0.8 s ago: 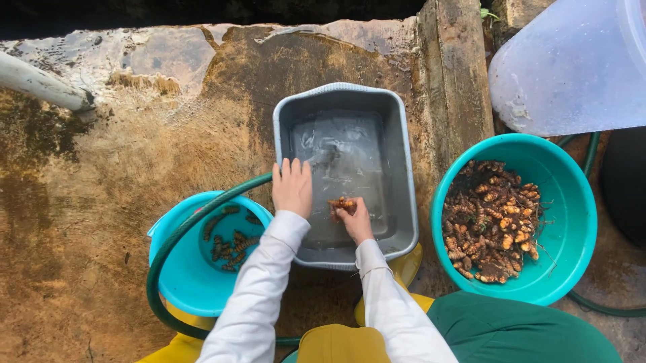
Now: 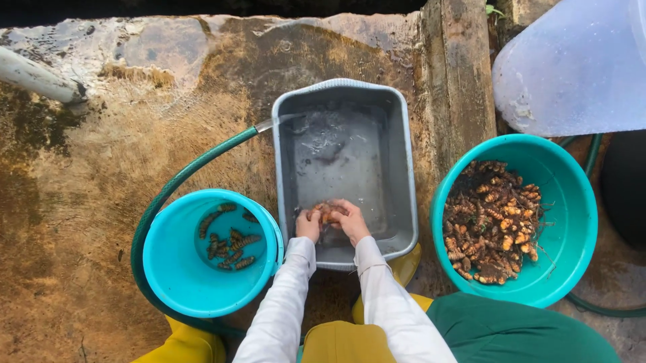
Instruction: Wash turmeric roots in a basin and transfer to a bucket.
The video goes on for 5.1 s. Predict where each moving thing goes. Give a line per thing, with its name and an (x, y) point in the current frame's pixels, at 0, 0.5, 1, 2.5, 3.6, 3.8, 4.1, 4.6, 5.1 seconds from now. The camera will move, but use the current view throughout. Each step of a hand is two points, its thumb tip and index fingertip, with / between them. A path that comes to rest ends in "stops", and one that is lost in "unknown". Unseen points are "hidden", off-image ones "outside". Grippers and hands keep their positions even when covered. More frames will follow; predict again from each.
knobby orange turmeric root: (326, 213) (325, 195) (328, 208) (321, 213) (315, 206) (319, 206) (330, 210) (338, 205) (329, 200)
left hand: (320, 211)/(317, 213) (321, 205)/(321, 201) (316, 205)/(314, 205) (318, 205)/(314, 210) (319, 207)/(312, 202) (320, 208)/(311, 197) (319, 205)/(315, 201) (322, 201)/(323, 194) (322, 202)/(319, 188)
right hand: (334, 209)/(330, 203) (326, 210)/(331, 194) (326, 211)/(324, 201) (327, 207)/(327, 212) (338, 194)/(339, 179) (342, 199)/(354, 183) (342, 209)/(344, 201) (341, 196)/(338, 197) (334, 199)/(329, 196)

